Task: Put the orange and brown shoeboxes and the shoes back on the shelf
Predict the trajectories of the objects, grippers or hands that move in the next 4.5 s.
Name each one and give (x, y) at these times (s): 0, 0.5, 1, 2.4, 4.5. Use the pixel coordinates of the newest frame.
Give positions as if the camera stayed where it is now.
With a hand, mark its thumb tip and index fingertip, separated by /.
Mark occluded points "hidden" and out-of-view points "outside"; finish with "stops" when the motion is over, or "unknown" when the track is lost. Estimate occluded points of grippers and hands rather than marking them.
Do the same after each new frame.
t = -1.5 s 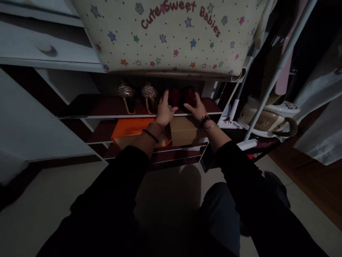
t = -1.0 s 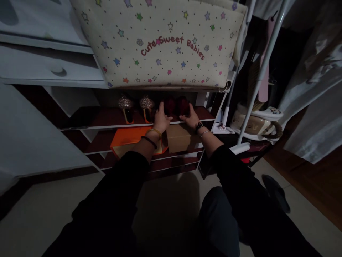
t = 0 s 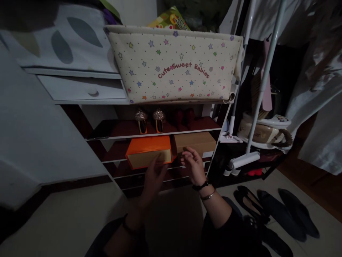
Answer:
left hand: (168, 164)/(162, 153) (166, 166)/(146, 130) (167, 187)/(148, 135) (166, 193)/(153, 141) (161, 200)/(161, 195)
right hand: (185, 155)/(187, 148) (180, 158)/(189, 123) (184, 175)/(188, 132) (186, 180)/(188, 137) (188, 160)/(181, 150)

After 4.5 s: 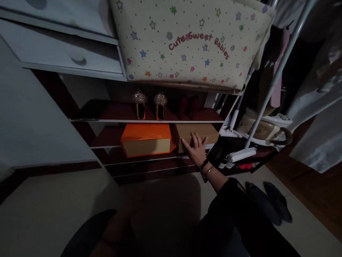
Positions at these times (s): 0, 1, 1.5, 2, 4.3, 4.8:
brown shoebox: (196, 135) (203, 154) (217, 160) (200, 146) (198, 140) (198, 140)
orange shoebox: (147, 139) (147, 139) (147, 139) (147, 139) (140, 163) (137, 159)
left hand: (157, 190)/(157, 184) (119, 164)/(129, 157) (118, 164)/(129, 157) (120, 164)/(128, 156) (124, 175)/(133, 167) unknown
right hand: (187, 150)/(181, 139) (217, 189)/(222, 182) (242, 185)/(237, 174) (224, 152)/(218, 152) unknown

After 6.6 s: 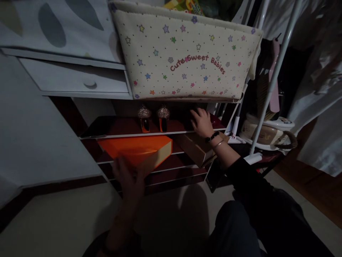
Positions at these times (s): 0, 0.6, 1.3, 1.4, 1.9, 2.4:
glittery gold high heel: (144, 116) (143, 114) (157, 121) (156, 120) (147, 118) (143, 118)
glittery gold high heel: (164, 116) (161, 114) (176, 120) stops
dark red shoe: (190, 116) (201, 119) stops
left hand: (142, 166)/(122, 155) (153, 129)/(134, 115) (145, 133)/(147, 117) (147, 134)/(146, 117) (142, 130)/(140, 124) (144, 131)/(143, 121)
right hand: (192, 121)/(189, 111) (162, 121)/(157, 108) (177, 127)/(180, 120) (181, 128)/(182, 120) (204, 161)/(199, 158) (210, 124)/(213, 113)

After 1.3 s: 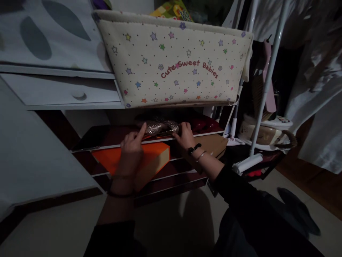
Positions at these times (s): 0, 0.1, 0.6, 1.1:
glittery gold high heel: (152, 128) (152, 128) (142, 127) (137, 127)
left hand: (140, 142)/(142, 125) (143, 143)/(141, 125) (138, 139)/(136, 133) (140, 140)/(138, 129)
right hand: (173, 133)/(177, 126) (178, 134)/(178, 126) (203, 168)/(198, 165) (207, 128)/(209, 117)

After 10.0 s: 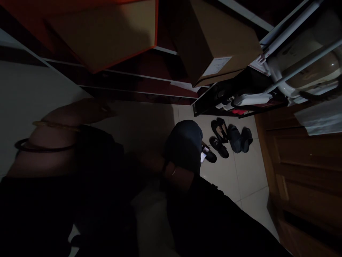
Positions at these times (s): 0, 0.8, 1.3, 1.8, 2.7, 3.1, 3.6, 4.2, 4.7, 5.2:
brown shoebox: (216, 44) (216, 44) (216, 44) (216, 44) (216, 44) (216, 44) (216, 44) (212, 49) (211, 74) (229, 104)

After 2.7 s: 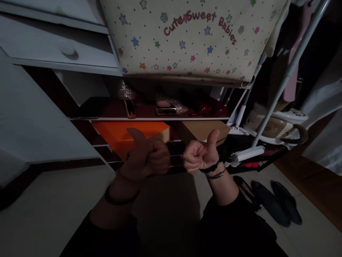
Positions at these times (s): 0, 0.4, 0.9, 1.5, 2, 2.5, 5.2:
brown shoebox: (202, 132) (202, 132) (202, 132) (201, 134) (202, 150) (216, 166) (197, 135)
left hand: (144, 125)/(148, 157) (145, 131)/(146, 159) (169, 163)/(157, 171) (171, 155)/(172, 157) (178, 153)/(187, 153) (193, 170)/(185, 152) (166, 160)/(168, 154)
right hand: (217, 127)/(201, 159) (215, 128)/(202, 162) (194, 159)/(202, 167) (197, 154)/(195, 141) (197, 183)/(193, 176) (222, 216)/(264, 188) (193, 158)/(193, 155)

